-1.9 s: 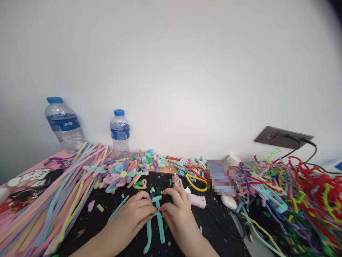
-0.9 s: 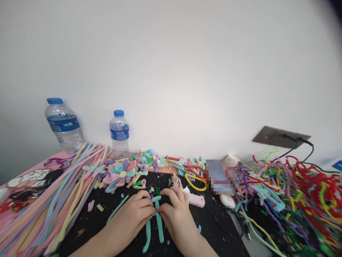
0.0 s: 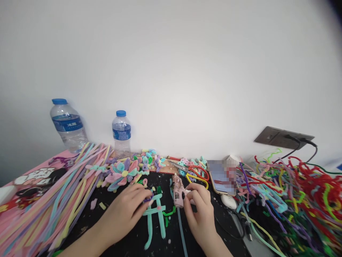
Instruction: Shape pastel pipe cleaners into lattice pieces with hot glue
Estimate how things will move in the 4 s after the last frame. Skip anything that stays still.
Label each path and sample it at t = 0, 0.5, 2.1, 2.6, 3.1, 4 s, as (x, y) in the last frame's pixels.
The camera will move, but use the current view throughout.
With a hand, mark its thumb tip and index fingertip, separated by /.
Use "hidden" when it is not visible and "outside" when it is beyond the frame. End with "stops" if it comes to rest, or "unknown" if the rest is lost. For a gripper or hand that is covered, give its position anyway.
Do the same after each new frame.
short pale yellow pipe cleaner piece: (103, 206) (103, 206) hidden hidden hidden (167, 210)
left hand: (147, 199)/(152, 197) (122, 174)/(124, 170) (115, 195)/(112, 201) (113, 203)/(117, 205) (149, 200)/(151, 206) (163, 207)/(166, 216)
right hand: (190, 197)/(187, 203) (195, 190)/(196, 201) (193, 193)/(191, 198) (192, 194)/(191, 200) (184, 199)/(186, 208) (175, 209)/(171, 215)

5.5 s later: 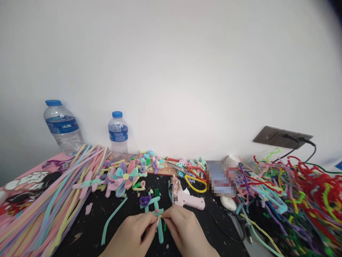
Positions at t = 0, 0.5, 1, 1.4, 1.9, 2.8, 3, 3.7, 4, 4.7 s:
short pale yellow pipe cleaner piece: (160, 216) (160, 214) (162, 218) (161, 225) (164, 217) (155, 205) (149, 191) (145, 187) (146, 186) (151, 194)
left hand: (154, 221)/(153, 234) (155, 219)/(155, 231) (155, 221)/(160, 228) (156, 223)/(155, 241) (161, 215)/(163, 229) (154, 203)/(155, 215) (147, 192)/(147, 202) (145, 189)/(146, 197) (145, 189)/(147, 197) (150, 195)/(150, 207)
right hand: (167, 218)/(161, 221) (167, 218)/(163, 224) (170, 220)/(164, 223) (163, 225)/(166, 236) (172, 217)/(171, 228) (181, 203)/(179, 209) (195, 190)/(195, 201) (194, 197)/(187, 187) (192, 206)/(183, 190) (177, 210)/(173, 199)

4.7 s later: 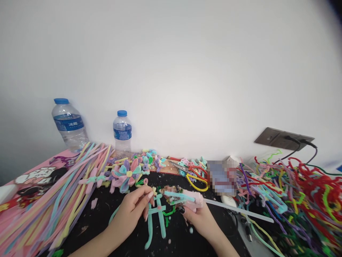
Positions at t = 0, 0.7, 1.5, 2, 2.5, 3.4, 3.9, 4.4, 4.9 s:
pink hot glue gun: (186, 199) (185, 200) (185, 199) (181, 195) (179, 189) stops
short pale yellow pipe cleaner piece: (154, 191) (155, 192) (156, 193) (155, 191) (165, 214) (165, 213) stops
left hand: (153, 192)/(153, 203) (154, 195)/(154, 206) (154, 194)/(155, 205) (154, 192)/(153, 204) (164, 212)/(159, 229) stops
right hand: (180, 207)/(175, 197) (178, 207)/(173, 199) (179, 206)/(175, 202) (189, 203)/(183, 187) (171, 219)/(163, 206) (172, 213)/(165, 209) stops

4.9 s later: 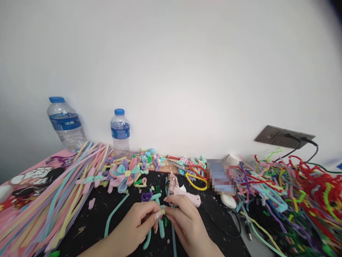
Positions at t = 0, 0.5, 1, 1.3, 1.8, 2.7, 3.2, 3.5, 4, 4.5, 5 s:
left hand: (162, 210)/(158, 228) (164, 209)/(158, 229) (163, 210)/(157, 228) (163, 210)/(157, 228) (164, 210)/(158, 227) (162, 210)/(158, 226) (161, 210)/(161, 224) (161, 210)/(159, 225) (161, 211)/(159, 226) (161, 209)/(162, 222) (161, 210)/(163, 222)

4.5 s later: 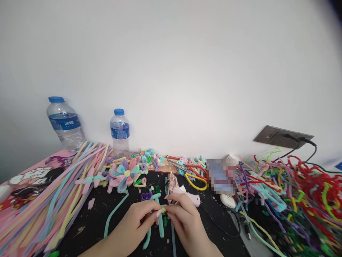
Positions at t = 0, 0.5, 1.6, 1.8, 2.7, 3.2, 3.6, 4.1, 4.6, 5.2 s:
teal pipe cleaner lattice with purple flower: (154, 211) (154, 211) (154, 211) (154, 211) (154, 211) (150, 204) stops
pink hot glue gun: (177, 188) (177, 188) (177, 188) (177, 188) (179, 192) (183, 196) (180, 199) (180, 199) (180, 199) (181, 194)
short pale yellow pipe cleaner piece: (163, 210) (163, 210) (162, 210) (162, 208) (150, 190) (147, 184) stops
left hand: (161, 209)/(162, 222) (161, 210)/(162, 222) (159, 208)/(161, 219) (159, 207)/(160, 219) (148, 191)/(150, 198) (145, 186)/(148, 188) stops
right hand: (171, 211)/(163, 207) (172, 211)/(162, 210) (170, 212)/(162, 209) (170, 212)/(161, 204) (189, 202)/(182, 185) (180, 203)/(175, 193) (178, 207)/(172, 196) (178, 207)/(172, 196) (178, 207)/(172, 197) (186, 200)/(184, 196)

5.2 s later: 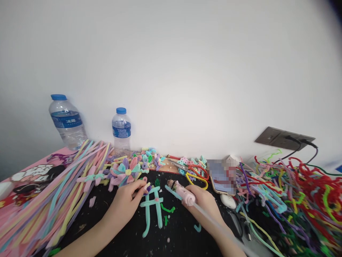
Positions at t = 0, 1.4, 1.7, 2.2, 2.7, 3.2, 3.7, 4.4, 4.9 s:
teal pipe cleaner lattice with purple flower: (152, 204) (154, 209) (154, 209) (154, 207) (154, 207) (156, 203) (158, 203) (159, 204) (159, 206)
short pale yellow pipe cleaner piece: (149, 185) (161, 206) (161, 206) (167, 198) (168, 198) (168, 199) (166, 199) (165, 200) (164, 201)
left hand: (147, 186)/(151, 188) (158, 203)/(157, 219) (158, 202)/(156, 218) (152, 198)/(154, 184) (153, 204)/(153, 191) (156, 198)/(152, 186) (160, 198)/(156, 188) (160, 200)/(158, 190) (161, 201)/(158, 190)
right hand: (187, 200)/(185, 196) (170, 208)/(163, 208) (170, 209)/(162, 209) (177, 202)/(170, 202) (178, 201)/(171, 202) (178, 204)/(172, 206) (177, 205)/(170, 206) (174, 206)/(168, 205) (174, 203)/(167, 201)

